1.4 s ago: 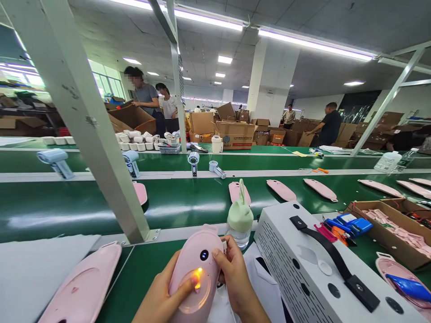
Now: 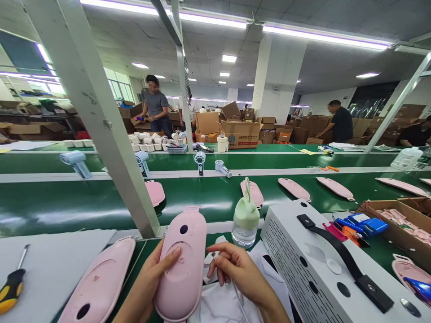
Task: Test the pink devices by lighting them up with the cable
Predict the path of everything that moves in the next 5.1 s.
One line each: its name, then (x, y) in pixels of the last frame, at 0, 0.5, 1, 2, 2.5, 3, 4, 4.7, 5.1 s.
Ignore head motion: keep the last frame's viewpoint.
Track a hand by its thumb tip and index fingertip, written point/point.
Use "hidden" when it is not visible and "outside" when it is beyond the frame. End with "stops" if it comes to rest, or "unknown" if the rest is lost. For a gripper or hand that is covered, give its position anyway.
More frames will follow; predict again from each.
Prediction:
pink oval device: (182, 265) (184, 270) (183, 272) hidden hidden hidden (220, 188) stops
pink oval device: (154, 193) (154, 193) (154, 193) (154, 193) (154, 193) (154, 193) (189, 187) (233, 271) (228, 270)
white charging cable: (219, 276) (210, 273) (209, 277) (181, 313) (203, 302) (221, 292) (226, 278) (245, 299) (243, 297)
left hand: (184, 244)/(178, 233) (186, 252)/(184, 235) (187, 254)/(188, 235) unknown
right hand: (214, 255)/(207, 255) (209, 276)/(202, 274) (204, 284)/(200, 278) outside unknown

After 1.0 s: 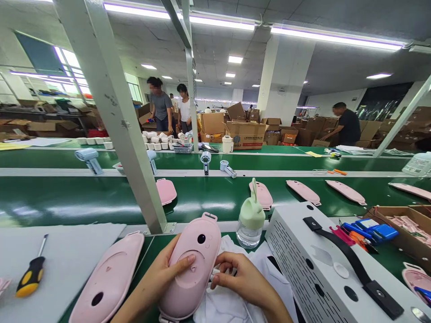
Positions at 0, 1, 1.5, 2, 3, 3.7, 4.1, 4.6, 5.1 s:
pink oval device: (191, 267) hidden hidden hidden (227, 188) stops
pink oval device: (166, 191) (166, 191) (166, 191) (166, 191) (198, 185) (250, 266) (242, 265) (227, 266) (225, 267)
white charging cable: (215, 274) (190, 306) (210, 297) (228, 289) (233, 275) (251, 297) (248, 295) (243, 298) (243, 297)
right hand: (211, 280)/(207, 274) (180, 321)/outside unknown

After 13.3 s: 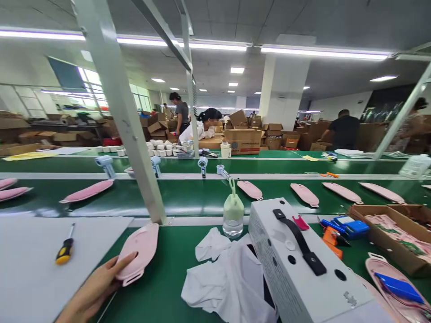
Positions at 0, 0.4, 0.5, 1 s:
pink oval device: (137, 252) (144, 264) (153, 264) (182, 255)
left hand: (137, 253)/(135, 255) (163, 272)/(149, 248) (163, 273)/(150, 251) (167, 252)/(179, 238)
right hand: (290, 255)/(281, 250) (175, 300)/(196, 258) (174, 290)/(193, 255) (203, 241)/(217, 228)

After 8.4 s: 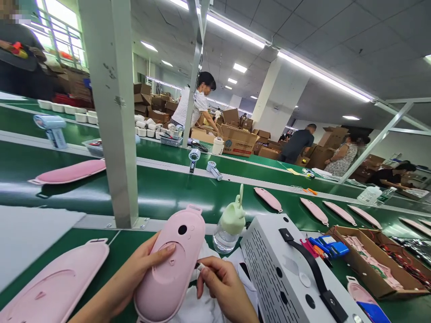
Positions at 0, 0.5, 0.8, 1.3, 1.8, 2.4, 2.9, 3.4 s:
pink oval device: (171, 265) (173, 266) (170, 266) (168, 268) (173, 219) (204, 200) stops
pink oval device: (57, 287) (57, 287) (57, 287) (57, 287) (57, 287) (57, 287) (44, 320) (144, 239)
white charging cable: (200, 269) (195, 281) (195, 275) (193, 280) (201, 296) (205, 310) (207, 303) (205, 297)
left hand: (179, 240)/(181, 231) (179, 252)/(180, 232) (178, 249)/(180, 230) (177, 254)/(179, 234) (183, 204)/(176, 199) (127, 248)/(121, 238) (102, 256)/(72, 268) (129, 235)/(122, 221)
right hand: (201, 267)/(189, 272) (195, 277)/(190, 262) (190, 280)/(186, 271) (188, 282)/(186, 296) (185, 268)/(181, 278) (189, 268)/(180, 281) (192, 262)/(187, 271) (206, 254)/(192, 256)

